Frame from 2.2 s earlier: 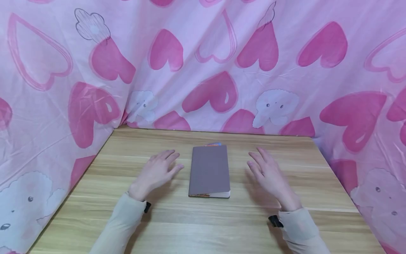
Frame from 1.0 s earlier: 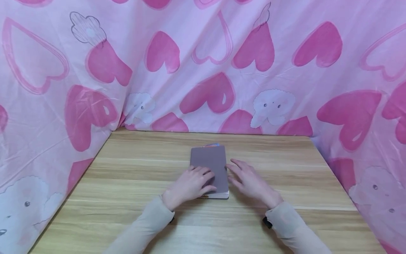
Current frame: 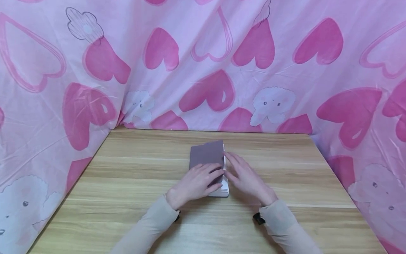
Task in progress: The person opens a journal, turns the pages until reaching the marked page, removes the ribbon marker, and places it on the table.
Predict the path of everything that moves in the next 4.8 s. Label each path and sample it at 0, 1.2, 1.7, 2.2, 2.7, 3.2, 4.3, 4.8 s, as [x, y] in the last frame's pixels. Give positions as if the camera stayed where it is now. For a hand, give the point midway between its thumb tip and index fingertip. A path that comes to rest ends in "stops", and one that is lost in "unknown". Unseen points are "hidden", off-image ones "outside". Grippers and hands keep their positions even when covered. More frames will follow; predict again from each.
gray-covered journal: [208, 169] [206, 169] [203, 169] [197, 169] stops
left hand: [224, 179] [196, 169] [187, 165] [179, 162] [177, 160] stops
right hand: [224, 162] [217, 183] [217, 185] [216, 181] [212, 173] [209, 164] [197, 160] [182, 172]

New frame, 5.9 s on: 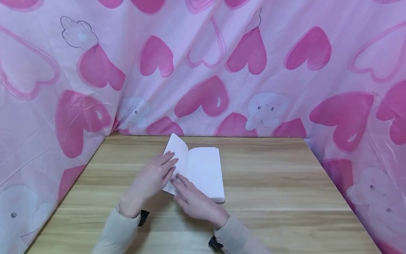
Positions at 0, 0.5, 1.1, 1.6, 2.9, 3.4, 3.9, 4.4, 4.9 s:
left hand: [176, 166] [175, 175] stops
right hand: [173, 188] [174, 198] [191, 194] [198, 191] [204, 190] [207, 184] [205, 179] [207, 173] [203, 164]

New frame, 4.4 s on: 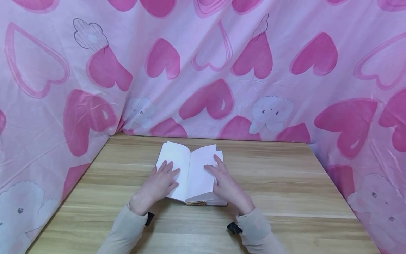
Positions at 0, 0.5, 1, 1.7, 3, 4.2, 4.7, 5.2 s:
right hand: [211, 175] [207, 166] [190, 178] [179, 189] [178, 205] [205, 193] [210, 191] [212, 184]

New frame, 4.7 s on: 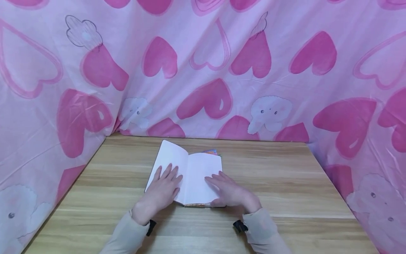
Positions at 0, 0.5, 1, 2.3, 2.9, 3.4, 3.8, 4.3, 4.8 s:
left hand: [180, 185] [180, 185] [180, 181] [169, 165] [178, 170] [176, 176] stops
right hand: [208, 192] [211, 185] [207, 179] [178, 175] [176, 181] [177, 190] [196, 171] [208, 164] [207, 164]

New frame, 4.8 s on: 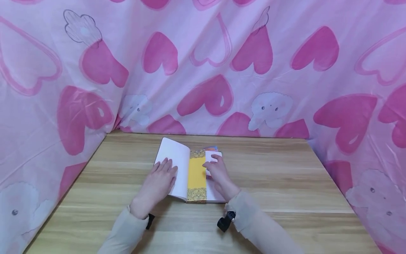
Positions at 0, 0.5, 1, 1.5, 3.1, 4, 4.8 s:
yellow bookmark with blue tassel: [197, 175] [195, 175] [197, 174] [203, 165] [236, 168] [236, 178] [236, 179]
right hand: [208, 161] [202, 168] [204, 167] [210, 159] [244, 162] [244, 172] [237, 168]

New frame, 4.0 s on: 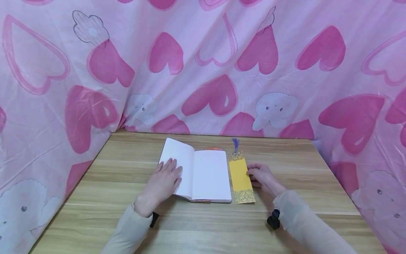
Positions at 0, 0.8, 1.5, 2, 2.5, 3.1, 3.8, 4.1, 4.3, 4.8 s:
right hand: [249, 172] [241, 168] [231, 163] [216, 176] [212, 191] [215, 190] [223, 177] [223, 168] [220, 166] [203, 167]

